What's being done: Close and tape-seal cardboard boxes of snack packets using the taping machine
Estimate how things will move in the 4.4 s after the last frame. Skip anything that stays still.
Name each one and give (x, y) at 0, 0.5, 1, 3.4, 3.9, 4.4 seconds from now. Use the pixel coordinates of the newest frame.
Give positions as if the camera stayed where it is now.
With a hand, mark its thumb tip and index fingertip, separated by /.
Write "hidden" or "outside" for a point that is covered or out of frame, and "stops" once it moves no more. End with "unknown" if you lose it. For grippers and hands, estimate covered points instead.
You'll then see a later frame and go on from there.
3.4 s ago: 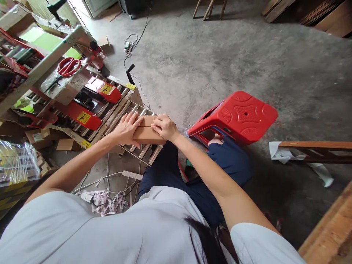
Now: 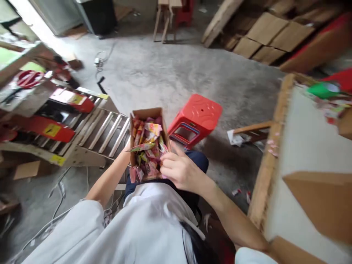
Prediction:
small cardboard box of snack packets: (149, 145) (108, 137) (113, 137) hidden hidden hidden
small cardboard box of snack packets: hidden hidden hidden hidden (235, 185) (108, 137)
right hand: (161, 170)/(164, 177) (125, 146)/(115, 139) (106, 143)/(102, 137) unknown

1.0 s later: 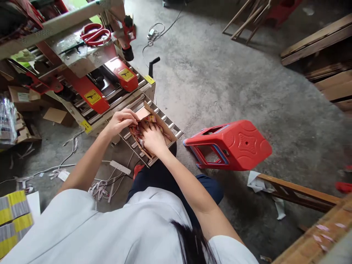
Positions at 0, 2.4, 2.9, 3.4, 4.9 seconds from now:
small cardboard box of snack packets: hidden hidden (270, 261) (148, 131) (143, 130)
left hand: (134, 119)/(138, 122) (218, 196)/(218, 187) (254, 221)/(256, 236) unknown

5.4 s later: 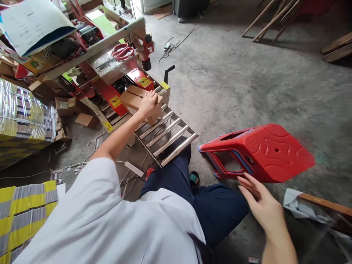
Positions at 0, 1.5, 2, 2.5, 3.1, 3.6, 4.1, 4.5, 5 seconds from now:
small cardboard box of snack packets: hidden hidden hidden (171, 136) (158, 135) (159, 133) (162, 133) (157, 131) (157, 125)
left hand: (157, 105)/(156, 96) (209, 167)/(211, 160) unknown

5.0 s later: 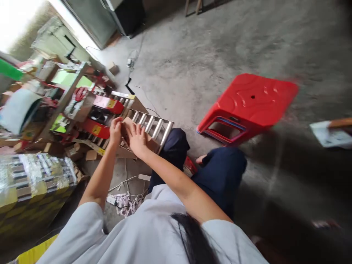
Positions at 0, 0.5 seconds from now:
small cardboard box of snack packets: (129, 133) (136, 142)

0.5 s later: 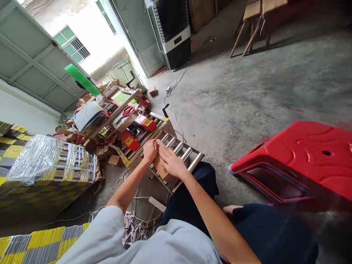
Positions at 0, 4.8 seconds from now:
small cardboard box of snack packets: (162, 163) (106, 106)
left hand: (156, 141)/(156, 141) (99, 79)/(95, 84)
right hand: (162, 161)/(159, 152) (113, 92)/(115, 94)

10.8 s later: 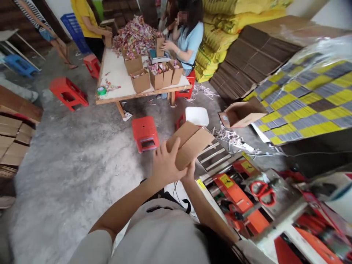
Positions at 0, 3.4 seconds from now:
small cardboard box of snack packets: (188, 145) (232, 164)
left hand: (186, 166)/(178, 138) (215, 152)/(216, 162)
right hand: (190, 151)/(175, 149) (185, 129)/(180, 133)

